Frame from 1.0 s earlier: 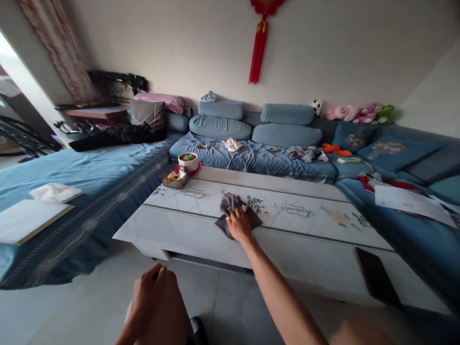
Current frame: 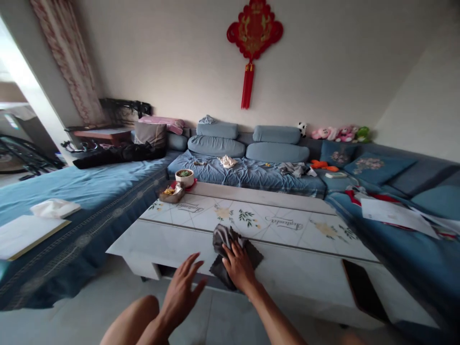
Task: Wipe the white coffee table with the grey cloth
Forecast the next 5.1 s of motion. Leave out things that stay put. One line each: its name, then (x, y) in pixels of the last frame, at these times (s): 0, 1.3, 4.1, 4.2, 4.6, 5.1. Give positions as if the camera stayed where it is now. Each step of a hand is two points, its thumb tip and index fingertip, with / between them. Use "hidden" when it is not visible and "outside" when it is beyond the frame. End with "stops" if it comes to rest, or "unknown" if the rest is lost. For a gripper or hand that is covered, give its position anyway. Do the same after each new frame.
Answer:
grey cloth: (233, 255) (256, 236) (151, 243) (136, 244) hidden hidden
left hand: (205, 279)/(206, 264) (263, 255)/(266, 243) (169, 240)/(174, 227) (161, 235)/(167, 223) unknown

